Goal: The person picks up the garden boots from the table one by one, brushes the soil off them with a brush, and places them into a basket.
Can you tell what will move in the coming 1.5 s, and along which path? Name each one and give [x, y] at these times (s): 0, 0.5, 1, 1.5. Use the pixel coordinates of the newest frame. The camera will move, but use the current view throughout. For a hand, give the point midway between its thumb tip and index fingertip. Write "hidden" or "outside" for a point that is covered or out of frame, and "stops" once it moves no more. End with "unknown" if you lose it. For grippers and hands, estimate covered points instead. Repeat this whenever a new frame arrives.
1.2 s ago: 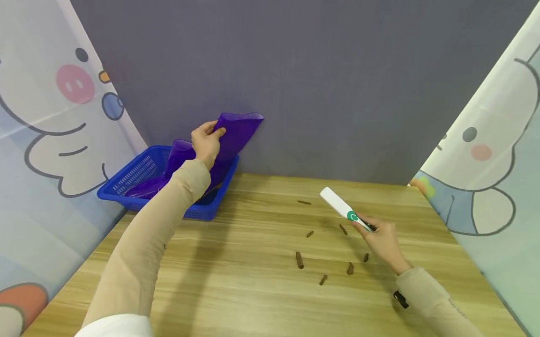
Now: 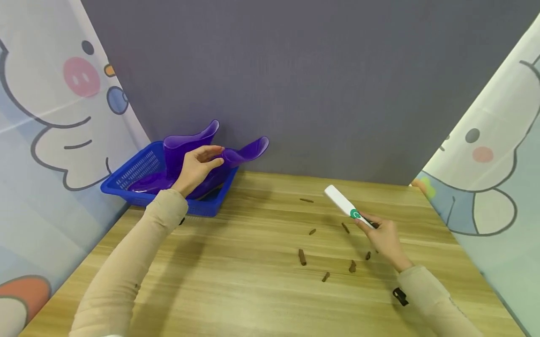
white and green brush: [349, 209] [365, 212] [384, 231] [383, 232]
left hand: [219, 153] [239, 177] [257, 222] [256, 232]
right hand: [361, 221] [375, 224] [397, 243] [393, 247]

